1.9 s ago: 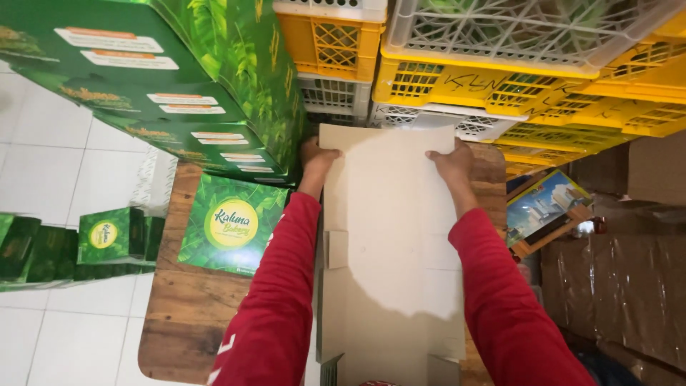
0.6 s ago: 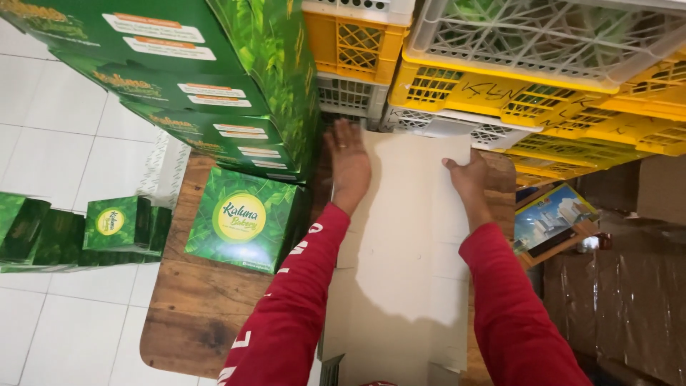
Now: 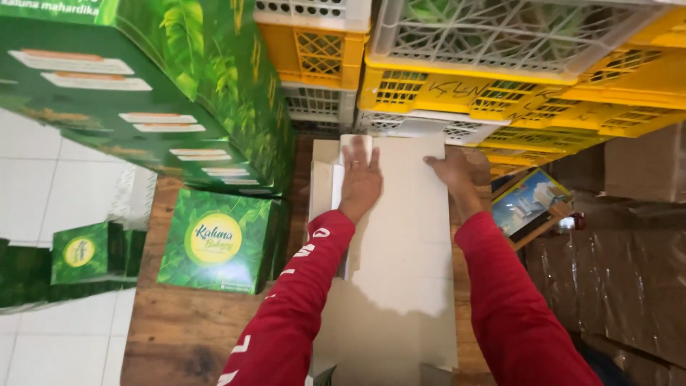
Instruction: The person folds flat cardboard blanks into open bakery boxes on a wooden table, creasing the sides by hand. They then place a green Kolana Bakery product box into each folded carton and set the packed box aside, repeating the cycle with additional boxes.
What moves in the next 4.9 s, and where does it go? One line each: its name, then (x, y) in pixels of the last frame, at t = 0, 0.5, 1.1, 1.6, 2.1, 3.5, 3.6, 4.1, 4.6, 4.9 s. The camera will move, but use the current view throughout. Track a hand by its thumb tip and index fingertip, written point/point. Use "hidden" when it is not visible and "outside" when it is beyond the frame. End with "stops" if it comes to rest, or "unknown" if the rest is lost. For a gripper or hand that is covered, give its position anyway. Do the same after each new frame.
green Kaluna Bakery carton (foldable blank): (394, 255) (393, 258) (391, 258) (393, 260) (388, 261) (382, 256) (383, 258) (384, 262) (392, 272) (394, 264)
left hand: (380, 172)/(379, 149) (400, 174)/(409, 151) (391, 158)/(390, 158) (399, 189)/(399, 156) (386, 178)/(395, 142) (318, 165)/(314, 150) (317, 174)/(316, 160) (323, 199)/(313, 186) (303, 218)/(326, 209) (339, 244)/(337, 229)
right hand: (426, 157)/(432, 150) (424, 157)/(428, 146) (389, 152)/(405, 156) (432, 159)/(427, 145) (394, 169)/(411, 140) (430, 147)/(441, 143) (433, 146)/(440, 144) (463, 156)/(469, 161) (506, 206)/(512, 199) (502, 190)/(501, 182)

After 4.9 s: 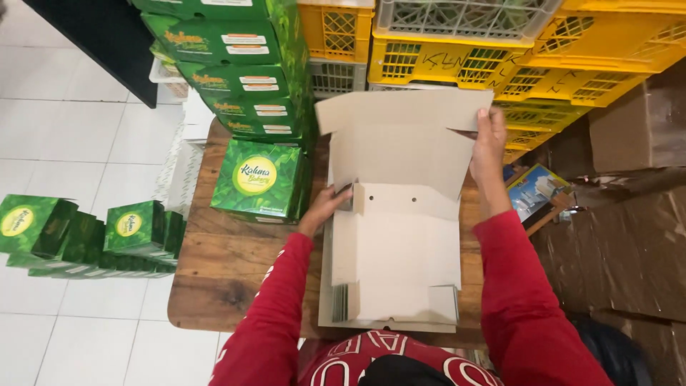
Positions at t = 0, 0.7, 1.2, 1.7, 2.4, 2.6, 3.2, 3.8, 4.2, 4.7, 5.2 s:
left hand: (351, 192)/(349, 185) (337, 184)/(326, 159) (450, 109)/(406, 128) (408, 176)/(407, 161) (414, 182)/(409, 166) (414, 182)/(409, 164) (414, 180)/(406, 161) (387, 138)/(383, 126) (448, 219)/(440, 202) (412, 188)/(424, 186) (417, 190)/(424, 186)
right hand: (480, 113)/(479, 110) (485, 134)/(493, 117) (460, 163)/(458, 160) (442, 176)/(444, 177) (423, 174)/(426, 169) (425, 170)/(426, 168) (411, 183)/(407, 169) (430, 201)/(441, 177) (459, 182)/(458, 177) (449, 196)/(443, 188) (437, 199)/(433, 192)

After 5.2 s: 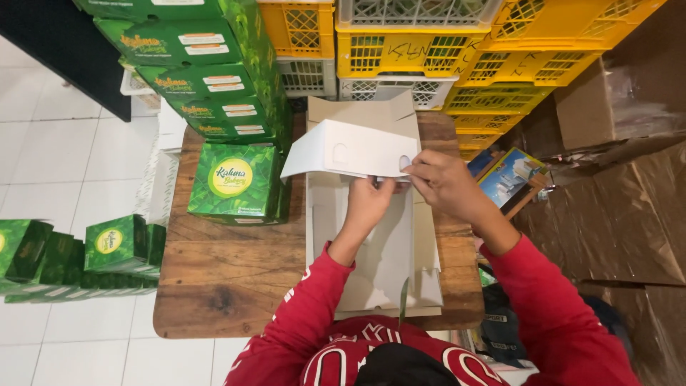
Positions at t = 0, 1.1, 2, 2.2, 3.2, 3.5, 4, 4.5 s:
green Kaluna Bakery carton (foldable blank): (367, 191) (364, 191) (357, 194) (368, 202) (353, 198) (352, 192) (372, 167) (389, 194)
left hand: (392, 173)/(399, 169) (390, 181)/(398, 174) (379, 145)/(391, 144) (411, 198)/(406, 210) (394, 225)/(402, 231) (400, 209)/(400, 213) (386, 147)/(401, 147) (426, 209)/(421, 180)
right hand: (411, 179)/(406, 172) (410, 179)/(405, 173) (399, 223)/(416, 189) (427, 217)/(434, 221) (406, 235)/(410, 233) (406, 243)/(397, 222) (404, 231)/(419, 189) (429, 228)/(452, 190)

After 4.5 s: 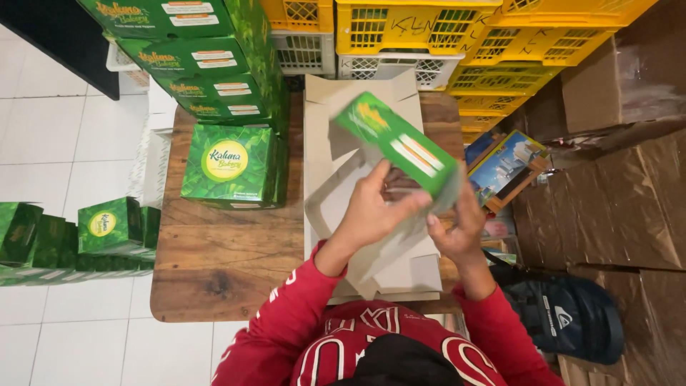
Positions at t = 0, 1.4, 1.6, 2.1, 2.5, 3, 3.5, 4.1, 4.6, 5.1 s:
green Kaluna Bakery carton (foldable blank): (386, 177) (359, 174) (361, 174) (351, 160) (352, 161) (376, 178) (366, 189) (361, 188) (365, 197) (357, 203)
left hand: (424, 192)/(420, 162) (397, 186)/(386, 167) (398, 189)/(390, 159) (364, 149)/(359, 133) (393, 174)/(386, 173) (414, 197)/(416, 198) (420, 201)/(421, 198) (413, 200)/(413, 198) (401, 205)/(401, 192) (407, 214)/(411, 216)
right hand: (427, 212)/(452, 172) (403, 177)/(405, 174) (405, 176)/(407, 171) (401, 213)/(446, 169) (429, 202)/(438, 177) (435, 189)/(438, 192) (430, 185)/(435, 185) (416, 185)/(419, 177) (416, 222)/(433, 205) (420, 217)/(421, 214)

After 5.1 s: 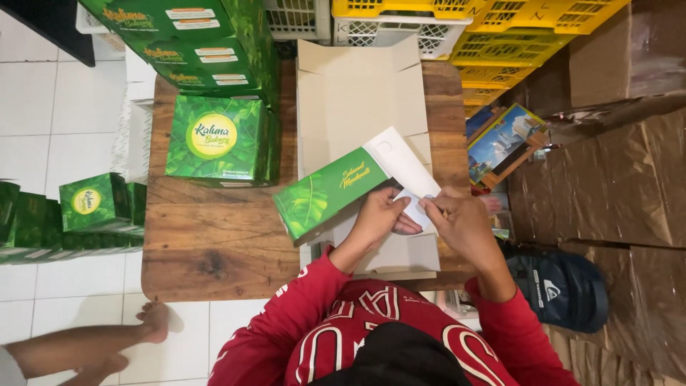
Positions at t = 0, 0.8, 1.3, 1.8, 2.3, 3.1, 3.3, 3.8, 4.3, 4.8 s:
green Kaluna Bakery carton (foldable blank): (356, 188) (359, 195) (340, 160) (380, 184) (365, 186) (379, 169) (377, 172) (364, 174) (189, 128) (200, 132)
left hand: (408, 199)/(412, 200) (400, 201)/(407, 193) (410, 192)/(418, 188) (410, 204)/(408, 199) (306, 183)/(297, 142) (335, 175)/(328, 153) (344, 178)/(332, 159) (334, 184)/(322, 169) (149, 133)/(160, 128) (128, 145)/(114, 139)
right hand: (424, 204)/(424, 200) (405, 215)/(417, 206) (413, 201)/(425, 193) (415, 202)/(418, 194) (392, 198)/(404, 135) (428, 158)/(431, 136) (412, 173)/(419, 149) (404, 179)/(405, 159) (252, 137)/(259, 108) (291, 126)/(297, 109)

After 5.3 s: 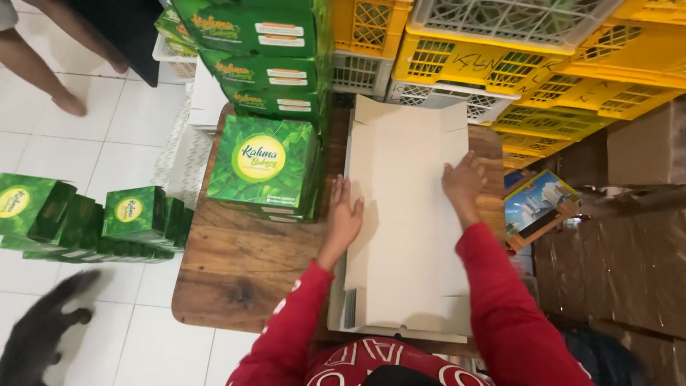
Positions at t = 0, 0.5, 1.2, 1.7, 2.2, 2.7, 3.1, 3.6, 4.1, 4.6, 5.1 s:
white and beige cardboard box blank: (407, 214) (416, 213) (435, 242) (436, 245) (438, 246) (441, 248) (438, 248) (434, 246) (423, 229) (419, 226) (416, 238)
left hand: (359, 198)/(349, 177) (367, 203)/(340, 176) (440, 182)/(430, 175) (420, 206)/(417, 189) (435, 214)/(430, 211) (438, 216)/(434, 203) (436, 217)/(432, 213) (432, 212)/(436, 208) (453, 218)/(428, 185) (447, 209)/(453, 212) (438, 202)/(451, 205)
right hand: (445, 164)/(475, 151) (470, 163)/(476, 156) (485, 227)/(486, 211) (471, 226)/(474, 200) (460, 208)/(462, 204) (455, 217)/(457, 212) (449, 218)/(447, 214) (443, 218)/(438, 210) (466, 227)/(467, 213) (488, 215)/(481, 204) (480, 214)/(475, 206)

